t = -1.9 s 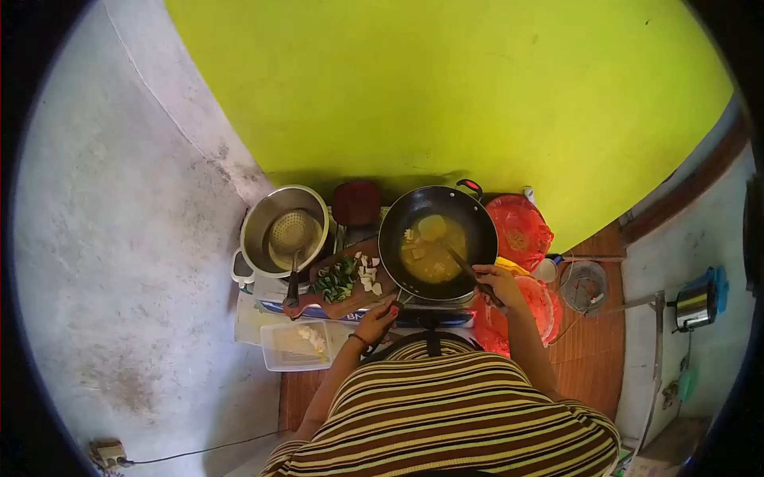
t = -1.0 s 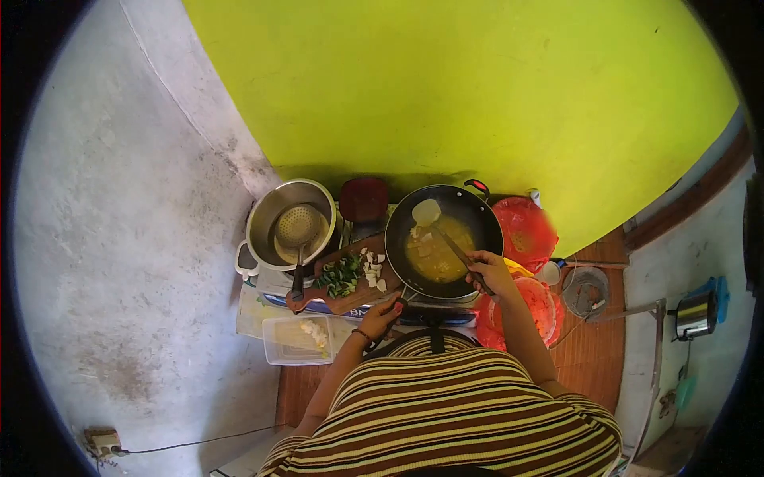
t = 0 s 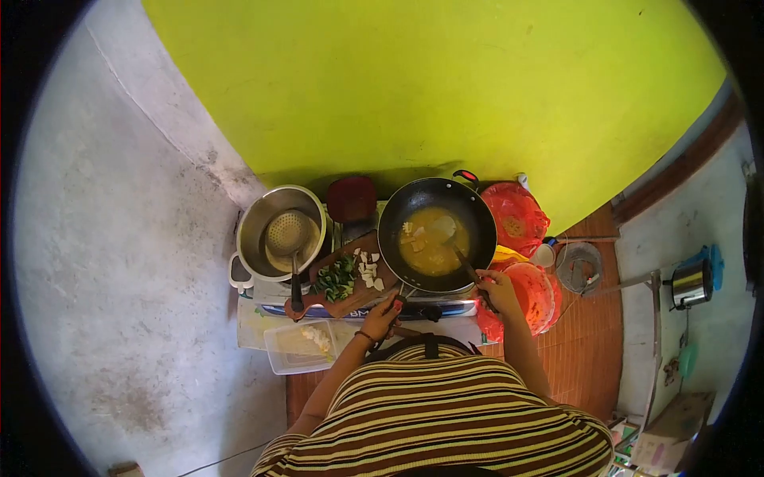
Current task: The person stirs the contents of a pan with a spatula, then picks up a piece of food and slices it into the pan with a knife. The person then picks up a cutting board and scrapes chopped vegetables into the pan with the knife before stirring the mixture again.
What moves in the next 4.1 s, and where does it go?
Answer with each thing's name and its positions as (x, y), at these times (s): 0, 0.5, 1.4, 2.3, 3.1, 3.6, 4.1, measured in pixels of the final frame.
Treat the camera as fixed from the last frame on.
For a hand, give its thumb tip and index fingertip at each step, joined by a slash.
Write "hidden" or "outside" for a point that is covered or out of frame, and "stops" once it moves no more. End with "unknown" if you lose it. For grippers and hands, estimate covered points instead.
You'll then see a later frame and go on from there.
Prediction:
right hand: (479, 283)/(477, 272) (473, 288)/(470, 279) (476, 284)/(477, 270) (493, 291)/(489, 278) (491, 281)/(483, 276) (490, 276)/(481, 269) (484, 274)/(479, 261)

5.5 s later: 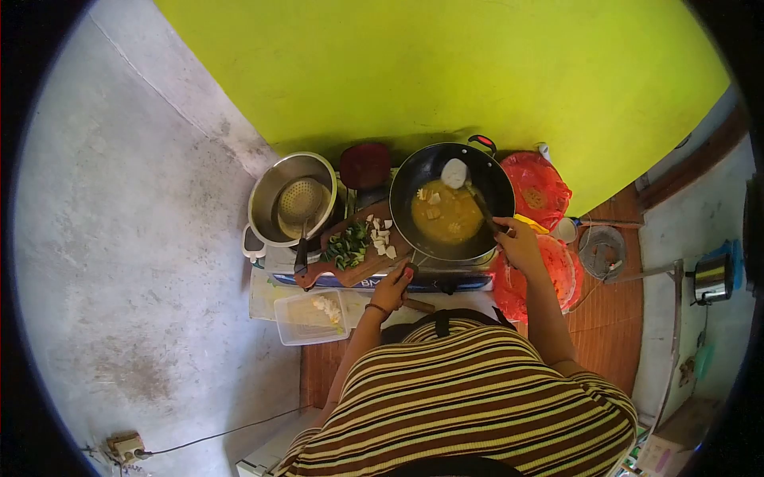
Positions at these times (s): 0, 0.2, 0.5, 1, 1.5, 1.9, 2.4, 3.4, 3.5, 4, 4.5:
metal spatula with dark handle: (480, 205) (498, 200) (490, 208) (460, 221) (474, 221) (465, 233) (482, 208) (478, 227) stops
left hand: (409, 276)/(408, 261) (409, 276)/(408, 260) (409, 276)/(408, 261) (409, 276)/(408, 261) (409, 276)/(408, 261) (409, 277)/(408, 262) (409, 277)/(408, 262) (373, 296)/(367, 283) (352, 304)/(348, 293) (310, 321)/(309, 318) (318, 309)/(314, 297)
right hand: (498, 235)/(497, 222) (509, 235)/(509, 220) (500, 236)/(500, 223) (478, 239)/(472, 229) (501, 262)/(497, 247) (501, 271)/(495, 252) (499, 248)/(500, 233) (400, 286)/(394, 271) (370, 303)/(363, 289) (309, 309)/(308, 304) (335, 335)/(336, 326)

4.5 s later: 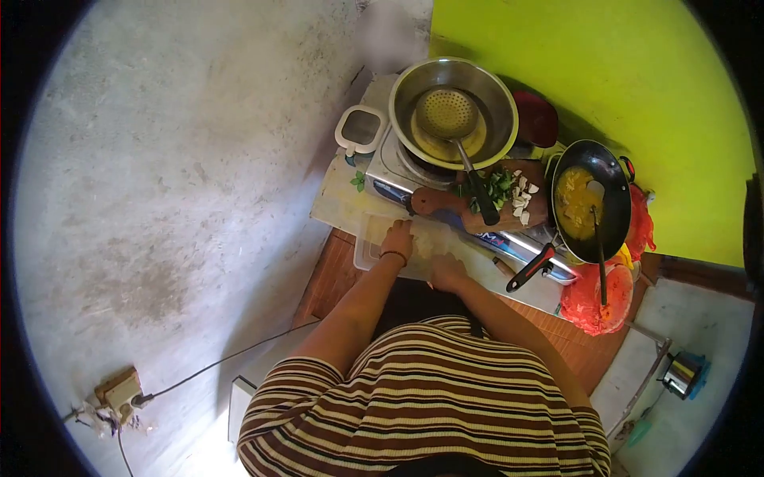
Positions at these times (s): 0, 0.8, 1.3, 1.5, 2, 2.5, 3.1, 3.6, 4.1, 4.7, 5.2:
kitchen knife with wooden handle: (489, 256) (489, 256) (489, 256) (489, 256) (487, 271) (484, 287) (443, 281) (486, 285) (584, 250) (613, 238) (614, 234)
pale piece of cabbage: hidden hidden (438, 242) (450, 239) (496, 258) (472, 253) (398, 242) (475, 261) (585, 260) (604, 248) (609, 232)
left hand: (411, 238)/(410, 222) (431, 244)/(430, 235) (437, 236)/(436, 233) (443, 233)/(444, 230) (490, 252)/(497, 251) (464, 248)/(472, 243) (390, 244)/(395, 229) (465, 259)/(472, 244) (590, 266)/(589, 261) (607, 252)/(604, 243) (615, 238)/(613, 228)
right hand: (435, 279)/(435, 268) (437, 269)/(434, 259) (451, 244)/(448, 240) (467, 249)/(466, 246) (497, 275)/(500, 264) (499, 300)/(502, 286) (467, 301)/(467, 291) (514, 318)/(521, 302) (597, 283)/(605, 269) (621, 266)/(622, 255) (638, 255)/(635, 236)

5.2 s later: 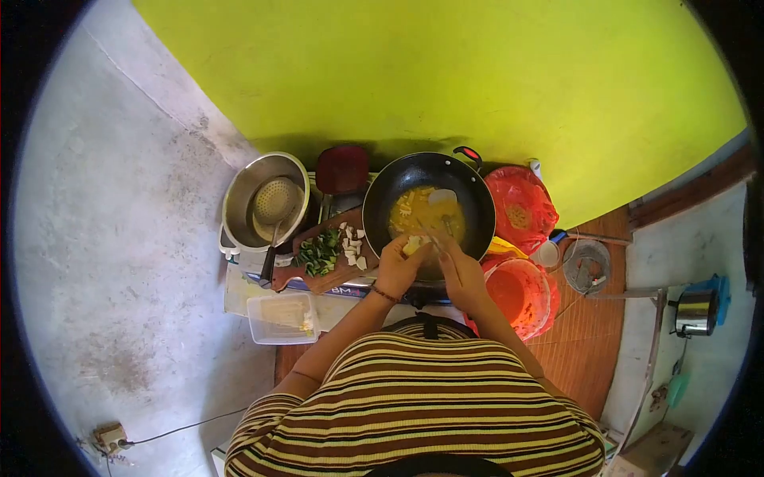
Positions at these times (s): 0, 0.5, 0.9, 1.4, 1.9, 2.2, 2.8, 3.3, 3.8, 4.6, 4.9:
kitchen knife with wooden handle: (434, 241) (428, 240) (437, 236) (442, 224) (438, 227) (436, 224) (430, 234) (429, 239) (447, 223) (444, 246) (430, 243)
pale piece of cabbage: (413, 244) (418, 245) (421, 253) (415, 246) (421, 245) (418, 243) (419, 243) (422, 247) (421, 239) (432, 244) (430, 256)
right hand: (445, 255)/(439, 234) (443, 255)/(442, 235) (446, 251)/(446, 252) (452, 233)/(443, 248) (447, 238)/(446, 247) (445, 237)/(446, 244) (441, 245)/(439, 236) (438, 248)/(444, 243) (456, 239)/(450, 235) (446, 257)/(443, 234) (441, 257)/(441, 237)

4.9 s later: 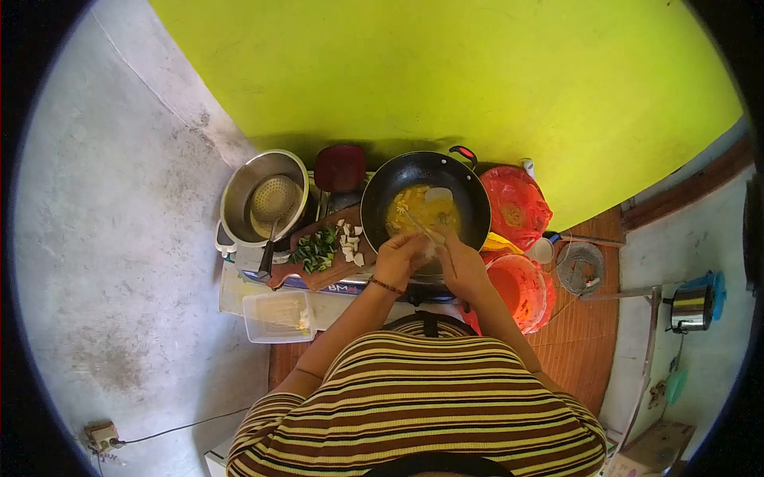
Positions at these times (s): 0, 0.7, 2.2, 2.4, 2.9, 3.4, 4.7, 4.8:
kitchen knife with wooden handle: (429, 234) (437, 216) (441, 216) (435, 224) (444, 234) (435, 218) stops
pale piece of cabbage: (429, 247) (430, 243) (420, 228) stops
left hand: (420, 237)/(424, 234) (421, 236)/(422, 232) (416, 234)/(412, 221) (418, 232)/(415, 219) (422, 235)/(419, 227) (414, 231)/(412, 219) stops
right hand: (440, 246)/(439, 228) (447, 230)/(445, 234) (453, 224)/(441, 231) (446, 229)/(434, 234) (438, 238)/(443, 231) (445, 232)/(440, 218) stops

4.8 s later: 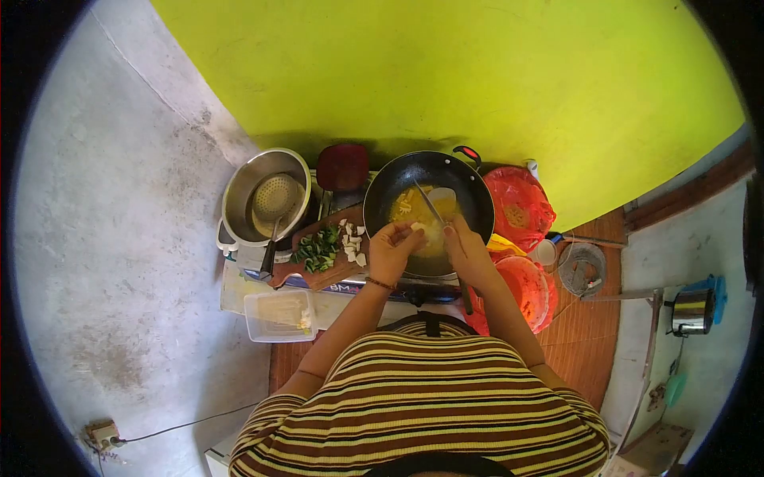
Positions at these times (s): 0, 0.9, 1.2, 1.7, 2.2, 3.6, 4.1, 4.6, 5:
kitchen knife with wooden handle: (438, 218) (445, 219) (449, 236) (443, 218) (439, 240) (436, 220) (444, 239) (443, 241) (435, 227)
right hand: (448, 229)/(445, 221) (455, 230)/(444, 222) (458, 229)/(446, 243) (451, 230)/(447, 227) (442, 244)/(435, 228) (447, 233)/(442, 221) (440, 241)/(437, 229) (437, 243)/(437, 228) (445, 238)/(434, 231)

